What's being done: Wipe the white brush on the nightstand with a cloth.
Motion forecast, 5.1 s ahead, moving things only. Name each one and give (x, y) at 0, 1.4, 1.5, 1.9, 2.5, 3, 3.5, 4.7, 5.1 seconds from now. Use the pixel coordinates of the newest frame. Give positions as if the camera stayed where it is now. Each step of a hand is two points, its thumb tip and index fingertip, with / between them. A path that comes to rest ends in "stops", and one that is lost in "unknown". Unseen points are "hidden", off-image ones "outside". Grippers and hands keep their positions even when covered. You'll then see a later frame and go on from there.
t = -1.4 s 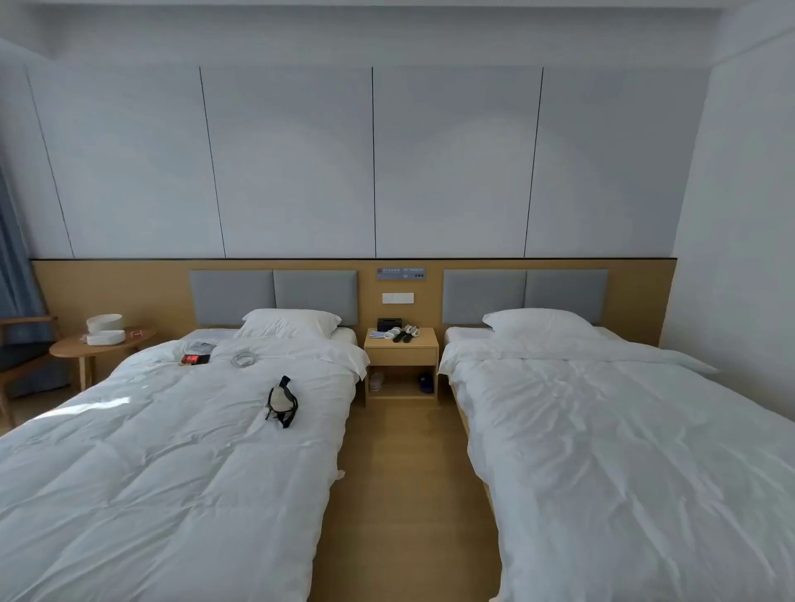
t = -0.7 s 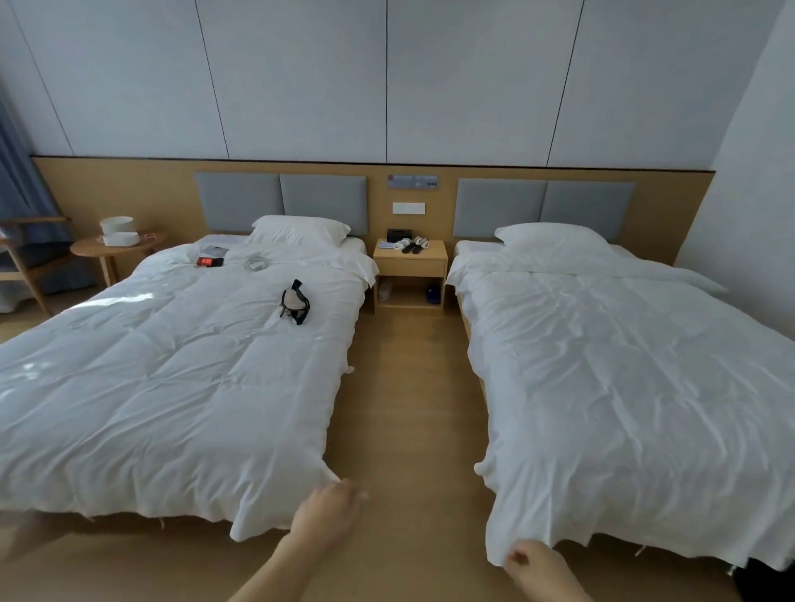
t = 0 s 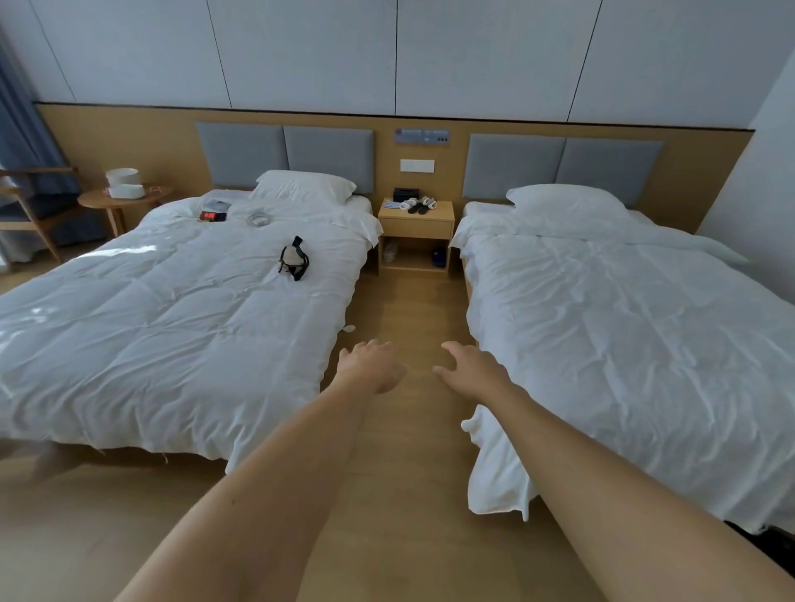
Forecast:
left hand: (404, 365)/(391, 347) (394, 278)/(391, 270) (395, 270)/(393, 264) (414, 244)/(412, 238) (420, 220)/(419, 217) (410, 202)/(409, 200) (412, 197)/(410, 195) (419, 171)/(417, 171) (415, 173)/(413, 174)
right hand: (433, 365)/(444, 342) (411, 276)/(421, 272) (412, 269)/(420, 265) (426, 246)/(432, 242) (428, 224)/(433, 221) (417, 206)/(422, 204) (418, 197)/(421, 196) (426, 174)/(427, 174) (421, 175)/(424, 177)

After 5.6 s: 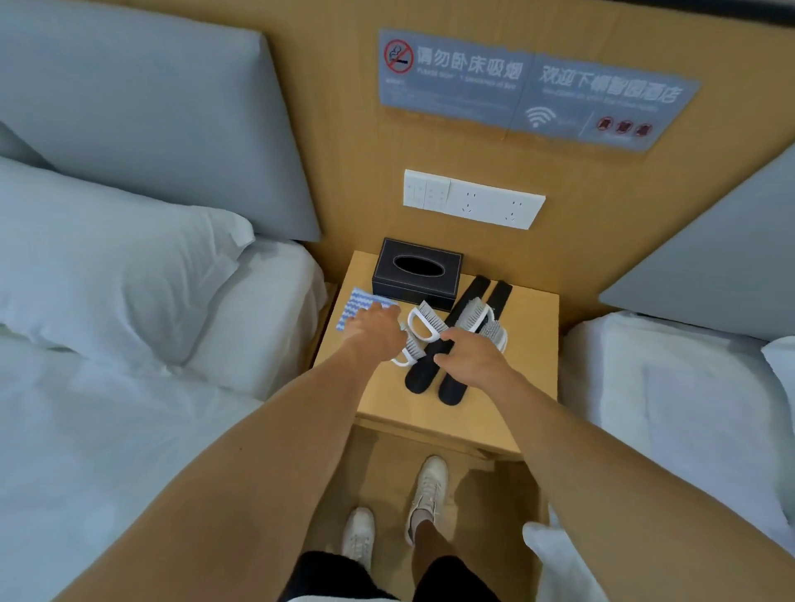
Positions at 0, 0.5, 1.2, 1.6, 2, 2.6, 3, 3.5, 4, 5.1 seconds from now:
blue and white striped cloth: (363, 305) (363, 305) (376, 316) (376, 319) (371, 308) (414, 232) (479, 210) (493, 235) (482, 234) (458, 193)
white scrub brush with loop handle: (407, 351) (407, 351) (407, 351) (394, 344) (397, 338) (424, 271) (486, 240) (522, 236) (516, 229) (507, 185)
left hand: (400, 328)/(393, 309) (379, 327)/(370, 306) (359, 313)/(347, 292) (353, 313)/(350, 305) (361, 304)/(356, 297) (406, 244)/(406, 247) (470, 210)/(485, 195) (498, 227)/(503, 203) (483, 216)/(496, 200) (452, 180)/(456, 153)
right hand: (436, 353)/(441, 335) (423, 338)/(427, 329) (402, 342)/(409, 323) (403, 335)/(409, 323) (400, 333)/(408, 328) (436, 268)/(433, 265) (496, 234)/(494, 231) (521, 221)/(512, 210) (515, 215)/(513, 199) (500, 215)/(506, 180)

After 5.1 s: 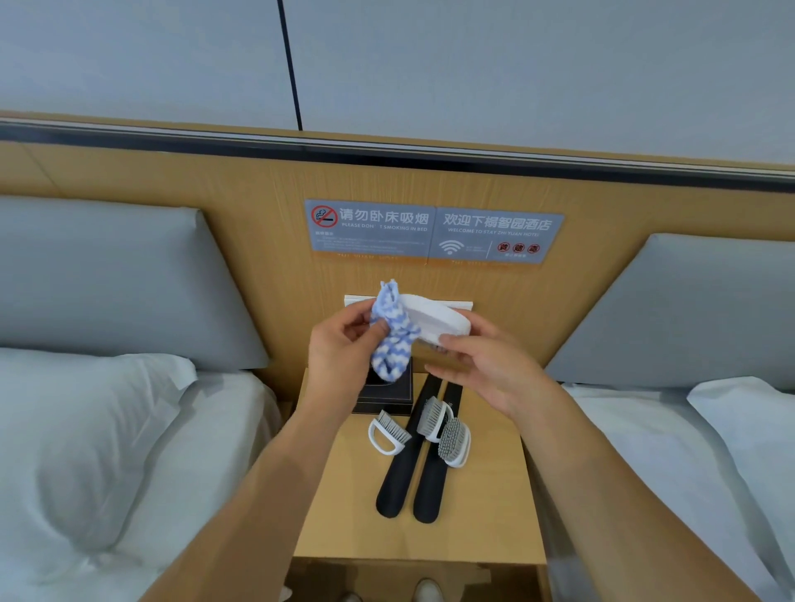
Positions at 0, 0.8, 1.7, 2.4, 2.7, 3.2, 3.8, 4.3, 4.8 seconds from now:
blue and white striped cloth: (393, 331) (419, 333) (389, 358) (405, 348) (407, 354) (413, 353) (403, 338) (411, 350) (332, 373)
white scrub brush with loop handle: (434, 320) (436, 351) (438, 344) (421, 369) (425, 373) (437, 339) (422, 360) (433, 339) (389, 379)
left hand: (385, 324)/(384, 302) (422, 327)/(422, 310) (384, 335)/(396, 326) (411, 310)/(393, 314) (416, 324)/(396, 321) (421, 333)/(412, 324) (416, 328)/(410, 311) (411, 367)/(411, 343) (337, 366)/(329, 350)
right hand: (434, 346)/(432, 314) (431, 361)/(423, 340) (443, 350)/(444, 326) (420, 355)/(418, 340) (424, 353)/(418, 345) (428, 348)/(421, 344) (424, 358)/(417, 344) (429, 347)/(420, 349) (391, 389)/(391, 383)

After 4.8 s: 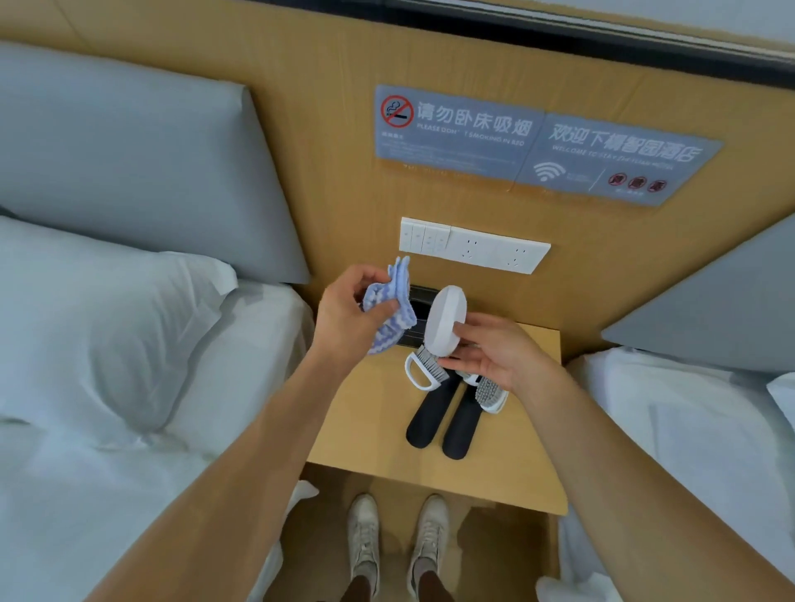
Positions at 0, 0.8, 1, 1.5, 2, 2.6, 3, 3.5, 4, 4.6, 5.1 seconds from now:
blue and white striped cloth: (389, 307) (462, 327) (487, 330) (470, 329) (411, 340) (364, 361) (376, 329) (442, 290) (460, 290) (479, 311) (450, 293)
white scrub brush with loop handle: (445, 320) (539, 365) (538, 366) (531, 369) stops
white scrub brush with loop handle: (425, 369) (425, 369) (425, 369) (425, 369) (425, 369) (417, 370) (411, 338) (466, 297) (486, 286) (523, 273) (507, 254)
left hand: (394, 300)/(388, 281) (463, 319)/(460, 308) (488, 320)/(485, 311) (471, 322)/(466, 312) (405, 325)/(402, 320) (357, 348)/(353, 343) (371, 319)/(372, 311) (455, 263)/(451, 248) (472, 264)/(473, 257) (483, 293)/(509, 285) (458, 258)/(451, 232)
right hand: (448, 332)/(446, 324) (545, 372)/(547, 369) (545, 371)/(546, 368) (545, 369)/(544, 367) (475, 362)/(471, 352) (429, 371)/(434, 363) (416, 351)/(413, 320) (467, 298)/(459, 266) (487, 294)/(482, 256) (514, 290)/(522, 244) (503, 278)/(515, 242)

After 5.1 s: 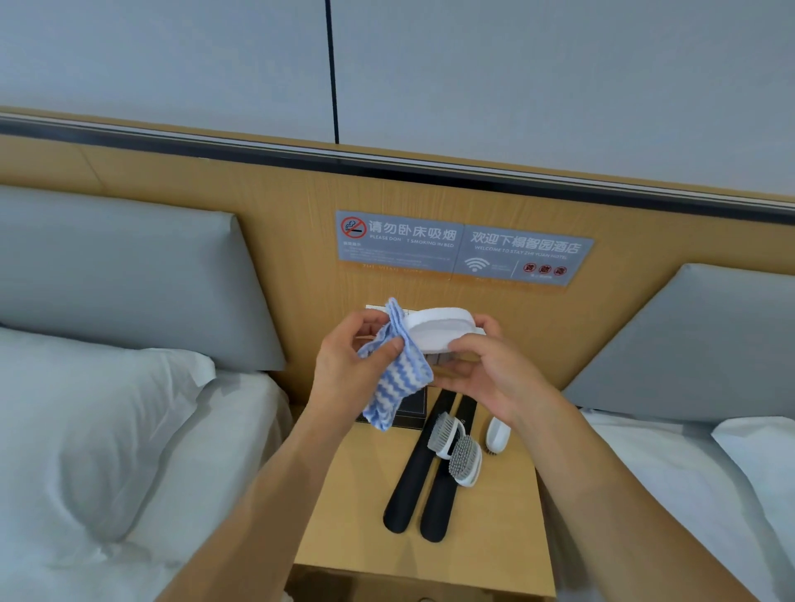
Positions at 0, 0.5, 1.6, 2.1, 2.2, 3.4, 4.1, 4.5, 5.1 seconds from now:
blue and white striped cloth: (396, 366) (391, 362) (426, 380) (419, 382) (411, 389) (407, 364) (414, 371) (407, 356) (428, 374)
white scrub brush with loop handle: (440, 331) (426, 360) (444, 356) (443, 358) (439, 361) (427, 379) (438, 342) (427, 356) (444, 362)
left hand: (401, 338)/(393, 318) (396, 326)/(401, 314) (427, 371)/(440, 363) (423, 372)/(440, 365) (411, 376)/(426, 372) (421, 331)/(400, 323) (422, 369)/(420, 343) (416, 319)/(410, 313) (417, 392)/(425, 375)
right hand: (440, 351)/(447, 321) (432, 351)/(421, 352) (443, 354)/(434, 342) (439, 356)/(430, 342) (439, 359)/(431, 346) (428, 357)/(421, 328) (443, 351)/(438, 328) (436, 345)/(432, 318) (445, 367)/(446, 344)

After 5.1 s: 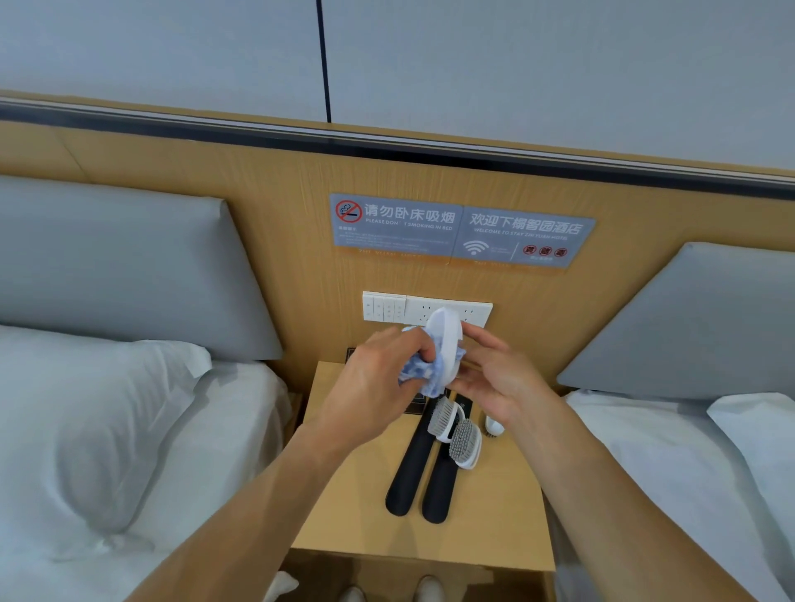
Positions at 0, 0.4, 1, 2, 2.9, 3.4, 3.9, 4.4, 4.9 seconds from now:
blue and white striped cloth: (430, 360) (412, 369) (451, 385) (448, 400) (395, 423) (389, 428) (400, 411) (393, 380) (399, 330)
white scrub brush with loop handle: (446, 348) (481, 371) (528, 448) (510, 448) stops
white scrub brush with loop handle: (465, 443) (465, 443) (465, 443) (465, 443) (465, 443) (462, 438) (436, 407) (417, 380) (408, 359)
left hand: (419, 378)/(427, 361) (413, 358)/(409, 345) (449, 372)/(445, 365) (449, 389)/(444, 383) (392, 409)/(384, 407) (388, 413)/(381, 412) (398, 383)/(394, 368) (403, 359)/(403, 337) (405, 326)/(418, 303)
right hand: (446, 352)/(446, 329) (491, 378)/(491, 363) (533, 449)/(531, 445) (522, 447)/(523, 446) (468, 472)/(465, 467) (462, 458)/(467, 459) (447, 411)/(438, 414) (429, 373)/(428, 368) (422, 329)/(400, 326)

